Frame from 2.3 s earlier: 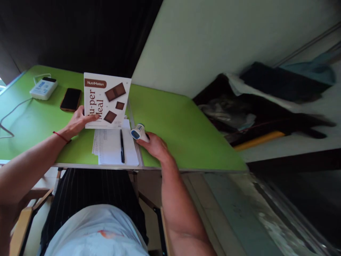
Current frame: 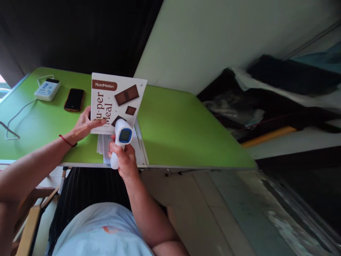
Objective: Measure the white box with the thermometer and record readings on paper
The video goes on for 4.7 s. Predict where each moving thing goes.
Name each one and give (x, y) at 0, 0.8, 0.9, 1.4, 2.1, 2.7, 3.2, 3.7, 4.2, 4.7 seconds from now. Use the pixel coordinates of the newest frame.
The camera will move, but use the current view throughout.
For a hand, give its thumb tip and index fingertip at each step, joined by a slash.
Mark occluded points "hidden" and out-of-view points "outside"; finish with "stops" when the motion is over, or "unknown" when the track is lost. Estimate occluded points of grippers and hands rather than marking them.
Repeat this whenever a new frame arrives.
white and blue infrared thermometer: (121, 140) (144, 129) (144, 128) (146, 133) stops
black pen: (126, 145) (126, 145) (126, 145) (128, 145) (137, 136) (135, 140) stops
left hand: (106, 122)/(101, 110) (105, 120)/(96, 103) (105, 120)/(97, 102) (104, 127)/(97, 109) (110, 135)/(93, 110) (108, 137)/(92, 111) stops
right hand: (108, 143)/(111, 144) (143, 135)/(145, 130) (143, 136)/(145, 131) (131, 136)/(122, 139) (117, 137)/(121, 138) (115, 136)/(121, 141) stops

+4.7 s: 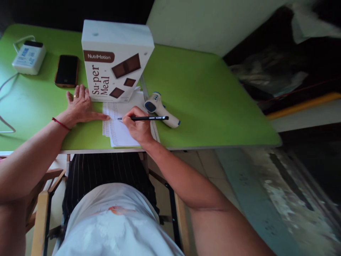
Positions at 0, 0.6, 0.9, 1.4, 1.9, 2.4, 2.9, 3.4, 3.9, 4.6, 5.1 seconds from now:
white Super Meal box: (116, 62) (116, 62) (116, 62) (116, 62) (116, 62) (116, 62) (109, 64) (102, 67) (112, 76) stops
white and blue infrared thermometer: (161, 110) (161, 110) (161, 110) (161, 110) (161, 110) (161, 110) (153, 102) (156, 105) (124, 120) stops
black pen: (143, 118) (145, 119) (143, 118) (145, 118) (143, 118) (155, 119) (132, 123) stops
left hand: (110, 118)/(89, 85) (110, 118)/(88, 87) (110, 118)/(87, 87) (110, 118)/(87, 86) (110, 118)/(87, 87) (108, 112)/(91, 83) unknown
right hand: (121, 116)/(127, 121) (122, 115)/(128, 121) (123, 116)/(128, 121) (123, 116)/(129, 121) (122, 116)/(127, 121) (133, 111)/(131, 112) (147, 113)/(140, 103) (142, 117)/(144, 111) (111, 121)/(112, 119) (110, 121)/(113, 123) (109, 122)/(113, 122)

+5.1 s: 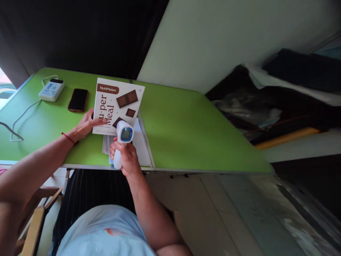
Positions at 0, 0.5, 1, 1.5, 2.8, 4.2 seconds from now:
white Super Meal box: (117, 107) (117, 107) (117, 104) (116, 99) (121, 104) (121, 104)
white and blue infrared thermometer: (122, 141) (122, 141) (139, 137) (150, 130) (155, 135) (155, 135)
black pen: (131, 143) (131, 143) (131, 143) (131, 143) (142, 133) (142, 141)
left hand: (107, 122)/(106, 113) (107, 122)/(105, 112) (107, 120)/(105, 110) (105, 120)/(99, 104) (111, 134)/(99, 108) (113, 142)/(102, 113)
right hand: (111, 141)/(114, 141) (112, 142)/(114, 142) (131, 139)/(131, 141) (148, 136)/(151, 132) (121, 132)/(125, 132) (121, 138)/(126, 144)

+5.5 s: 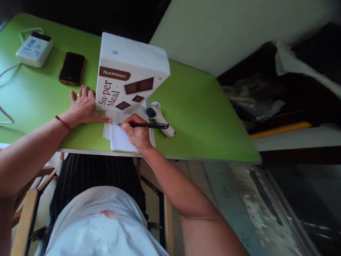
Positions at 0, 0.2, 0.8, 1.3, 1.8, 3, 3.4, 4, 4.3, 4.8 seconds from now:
white Super Meal box: (129, 74) (129, 74) (129, 74) (129, 74) (129, 74) (129, 74) (130, 73) (122, 67) (124, 71) (128, 79)
white and blue infrared thermometer: (159, 119) (159, 119) (159, 119) (159, 119) (159, 119) (159, 119) (159, 119) (159, 108) (138, 131) (134, 133)
black pen: (143, 125) (145, 125) (145, 124) (145, 125) (146, 124) (149, 124) (151, 129) (134, 128) stops
left hand: (112, 122)/(97, 90) (111, 121)/(96, 90) (114, 122)/(97, 90) (114, 121)/(96, 91) (115, 121)/(97, 90) (113, 120)/(96, 91) (109, 109)/(100, 80) (106, 95)/(101, 83) (109, 96)/(108, 89) (113, 104)/(109, 91)
right hand: (122, 122)/(126, 128) (122, 122)/(126, 128) (124, 121)/(127, 127) (123, 121)/(128, 128) (125, 121)/(129, 127) (127, 118)/(130, 125) (142, 118)/(135, 116) (151, 114)/(153, 114) (119, 134)/(119, 126) (114, 130)/(115, 128)

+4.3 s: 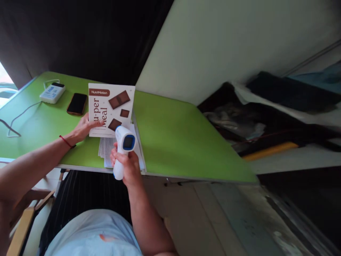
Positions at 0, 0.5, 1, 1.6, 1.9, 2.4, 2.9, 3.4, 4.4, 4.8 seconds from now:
white Super Meal box: (110, 110) (115, 114) (115, 114) (116, 114) (119, 116) (119, 114) (109, 103) (111, 104) (114, 102) (114, 102)
white and blue infrared thermometer: (123, 148) (119, 148) (118, 149) (118, 151) (114, 152) (114, 152) (142, 134) (143, 139) stops
black pen: (130, 149) (130, 149) (130, 149) (130, 149) (130, 149) (130, 149) (130, 149) (130, 149) (136, 143) (135, 146)
left hand: (106, 123)/(106, 117) (109, 128)/(106, 119) (109, 129)/(106, 119) (109, 129)/(108, 119) (109, 131)/(106, 120) (110, 131)/(108, 119) (102, 120)/(94, 107) (104, 120)/(98, 105) (107, 138)/(94, 108) (109, 143)/(92, 111)
right hand: (113, 152)/(114, 146) (109, 149)/(111, 148) (108, 150)/(111, 148) (108, 151)/(111, 150) (109, 152)/(111, 152) (108, 153)/(111, 149) (139, 139)/(143, 134) (130, 140)/(131, 137) (116, 143)/(120, 143) (116, 144)/(120, 146)

